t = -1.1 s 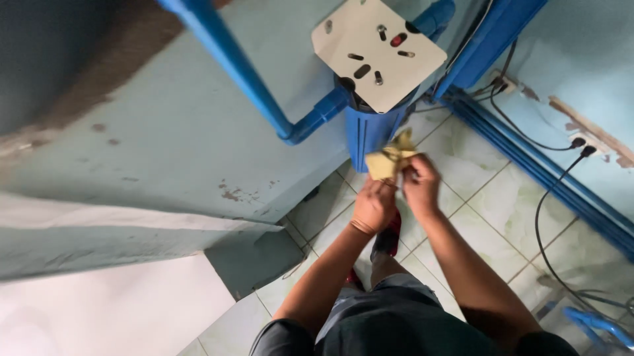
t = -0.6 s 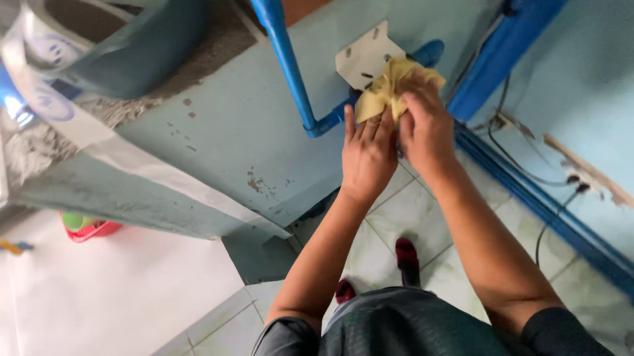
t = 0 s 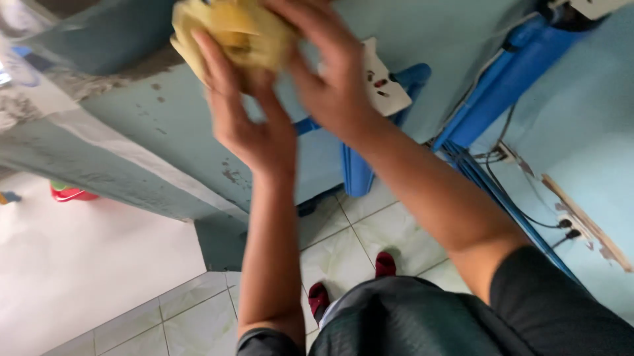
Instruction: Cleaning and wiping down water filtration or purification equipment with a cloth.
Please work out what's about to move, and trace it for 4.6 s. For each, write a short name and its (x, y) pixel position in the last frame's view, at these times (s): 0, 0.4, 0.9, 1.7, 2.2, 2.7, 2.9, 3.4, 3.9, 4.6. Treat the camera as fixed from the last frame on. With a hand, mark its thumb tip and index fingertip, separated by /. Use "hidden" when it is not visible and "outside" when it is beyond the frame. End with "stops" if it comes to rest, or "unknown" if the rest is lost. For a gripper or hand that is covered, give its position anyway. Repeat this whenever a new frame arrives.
yellow cleaning cloth: (234, 36) (246, 52) (274, 112) (184, 29) outside (227, 59) (236, 83) (274, 138) (310, 123) (412, 118)
left hand: (259, 77)/(217, 49) (260, 82)/(240, 57) (283, 131)/(266, 112) (217, 82)/(187, 44) outside (236, 96)/(229, 74) (238, 109)/(236, 89) (276, 155)/(276, 138) (326, 154)/(326, 145) (390, 121)/(400, 112)
right hand: (288, 46)/(276, 13) (276, 65)/(264, 34) (295, 114)/(285, 97) (217, 37)/(179, 19) outside (242, 72)/(236, 66) (261, 91)/(256, 81) (290, 141)/(279, 132) (332, 128)/(311, 120) (418, 138)/(423, 115)

